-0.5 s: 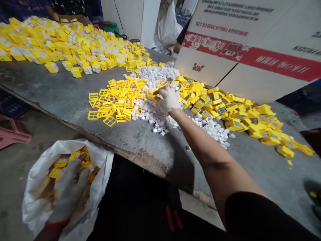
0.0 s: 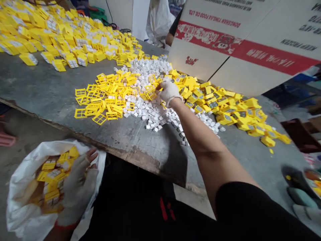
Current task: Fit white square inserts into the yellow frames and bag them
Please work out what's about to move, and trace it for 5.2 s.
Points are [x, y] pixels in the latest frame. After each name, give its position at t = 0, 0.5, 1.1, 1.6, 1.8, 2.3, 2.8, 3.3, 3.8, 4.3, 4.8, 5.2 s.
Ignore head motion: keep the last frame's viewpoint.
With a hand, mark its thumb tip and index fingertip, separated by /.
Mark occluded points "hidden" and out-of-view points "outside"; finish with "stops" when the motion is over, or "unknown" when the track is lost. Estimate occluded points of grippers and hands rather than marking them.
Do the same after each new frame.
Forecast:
yellow four-hole frame: [152, 92] [160, 158] [162, 169] [163, 174] [161, 177] [144, 166] [150, 171] [146, 176] [137, 163] [151, 177] [144, 172] [144, 165]
white square insert: hidden hidden [181, 148] [170, 174] [161, 180] [142, 169] [140, 168] [137, 168] [135, 167] [137, 168] [139, 169] [141, 170]
white square insert: hidden hidden hidden hidden hidden [155, 126] [150, 166] [141, 163] [133, 161] [136, 161] [138, 162] [140, 163]
white square insert: hidden hidden hidden hidden hidden hidden hidden hidden [151, 137] [150, 170] [147, 166] [145, 162]
left hand: [96, 163]/[98, 154] [166, 158]/[165, 152] [165, 163]/[162, 160] [165, 171]/[161, 161] [163, 174]/[160, 164] [141, 159]/[142, 158] [148, 166]/[150, 162] [143, 168]/[148, 166] [132, 158]/[136, 155] [150, 173]/[150, 166] [143, 164]/[144, 166] [140, 163]/[142, 158]
right hand: [155, 93]/[154, 92] [162, 168]/[161, 165] [178, 148]/[173, 144] [173, 180]/[165, 171] [165, 186]/[156, 180] [158, 128]/[154, 126] [153, 172]/[152, 165] [147, 168]/[144, 162] [147, 140]/[147, 137] [150, 174]/[146, 169] [157, 166]/[146, 165] [159, 129]/[160, 129]

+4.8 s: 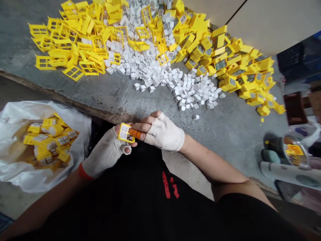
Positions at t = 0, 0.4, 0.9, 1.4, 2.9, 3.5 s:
yellow four-hole frame: [127, 133] [125, 126] [130, 128] [135, 125] [133, 115] [133, 131]
yellow plastic housing: hidden hidden hidden hidden [186, 43] [160, 109]
white square insert: [120, 129] [122, 130] [127, 131] [132, 128] [130, 118] [129, 134]
white square insert: [119, 123] [120, 123] [126, 124] [132, 121] [129, 111] [129, 127]
white square insert: [131, 127] [127, 123] [133, 124] [137, 122] [136, 111] [135, 128]
white square insert: hidden [152, 93] [148, 104] [144, 126] [137, 118] [136, 135]
left hand: [124, 123]/[128, 128] [120, 122]/[125, 120] [127, 121]/[130, 121] [133, 118]/[137, 119] [135, 108]/[131, 111] [130, 124]/[132, 123]
right hand: [142, 128]/[130, 128] [149, 93]/[150, 93] [151, 108]/[150, 99] [147, 130]/[143, 126] [181, 47]/[184, 40] [157, 116]/[156, 100]

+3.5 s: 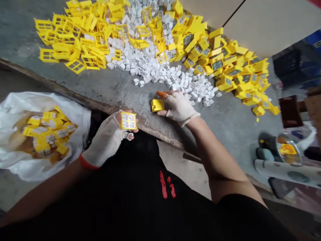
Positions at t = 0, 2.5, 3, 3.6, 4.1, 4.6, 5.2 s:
yellow four-hole frame: hidden hidden [138, 42] [146, 114] [166, 122] [163, 128] [164, 114]
white square insert: hidden hidden hidden [194, 110] [184, 119] [166, 124] [167, 112]
right hand: [154, 111]/[153, 96] [74, 115]/[72, 112] [140, 47]/[138, 45] [181, 113]/[180, 107] [185, 122]/[179, 115] [167, 128]/[161, 126] [188, 102]/[188, 99]

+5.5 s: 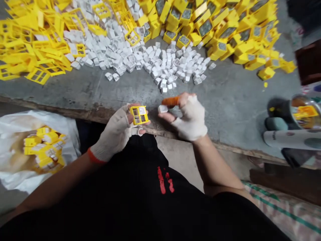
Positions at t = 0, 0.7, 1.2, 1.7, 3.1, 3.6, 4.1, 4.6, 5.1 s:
yellow four-hole frame: [140, 114] [133, 113] [133, 113] [122, 118] [129, 136] [114, 117] [118, 117] [101, 136] [108, 132]
yellow plastic housing: hidden hidden hidden hidden hidden [219, 47] [187, 58] [149, 107] [124, 124]
white square insert: [142, 110] [135, 109] hidden hidden hidden [119, 114] [121, 114] [104, 132] hidden
white square insert: [162, 108] [136, 116] hidden hidden hidden [118, 121] [121, 121] [104, 140] hidden
white square insert: hidden [177, 79] [155, 100] [122, 112] hidden [111, 112] [114, 113] [97, 131] hidden
white square insert: hidden hidden hidden hidden hidden [110, 119] [114, 120] [98, 139] hidden
left hand: [137, 115]/[138, 107] [130, 110]/[132, 108] [133, 119]/[127, 107] [121, 121]/[117, 112] [130, 125]/[133, 131] [111, 116]/[115, 108] [113, 113]/[119, 113] [92, 132]/[107, 128] [100, 132]/[109, 120]
right hand: [158, 110]/[160, 103] [174, 83]/[172, 79] [154, 102]/[156, 100] [152, 110]/[147, 105] [134, 133]/[128, 132] [212, 50]/[218, 43] [183, 65]/[184, 53] [151, 99]/[156, 102] [122, 138]/[121, 113]

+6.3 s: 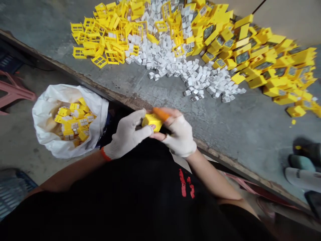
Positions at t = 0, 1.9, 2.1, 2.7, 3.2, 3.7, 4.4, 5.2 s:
yellow four-hole frame: hidden [113, 93] [137, 113] [162, 108] [168, 114] [175, 116] [163, 109] [166, 111]
white square insert: hidden hidden hidden hidden [196, 106] [194, 110] [166, 106] hidden
white square insert: hidden hidden hidden hidden hidden hidden [188, 89] [170, 113]
left hand: [154, 125]/[153, 118] [96, 94]/[104, 90] [135, 101]/[138, 96] [163, 102]/[163, 105] [172, 108]/[169, 111] [176, 108]/[174, 113] [165, 103]/[162, 106] [164, 120]/[165, 104]
right hand: [147, 133]/[149, 112] [114, 82]/[113, 80] [137, 107]/[136, 104] [193, 99]/[187, 98] [204, 106]/[203, 98] [192, 112]/[190, 111] [190, 96]/[184, 92] [169, 113]/[167, 116]

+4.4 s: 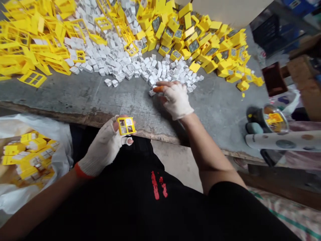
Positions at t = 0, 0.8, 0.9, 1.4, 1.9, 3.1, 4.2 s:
yellow four-hole frame: [126, 126] [130, 127] [133, 127] [133, 128] [125, 121] [133, 131] [133, 137]
white square insert: [152, 93] [136, 128] [136, 130] [136, 131] [125, 126] hidden hidden
white square insert: hidden hidden hidden hidden [170, 94] [136, 129] hidden
left hand: [124, 121]/[126, 121] [132, 136]/[127, 121] [133, 136]/[129, 121] [137, 135]/[132, 123] [122, 118]/[123, 114] [131, 127]/[133, 122] [134, 129]/[136, 132]
right hand: [156, 99]/[149, 96] [133, 130]/[134, 130] [134, 128]/[134, 129] [136, 132]/[135, 131] [167, 99]/[163, 95] [133, 136]/[130, 125] [137, 137]/[130, 137]

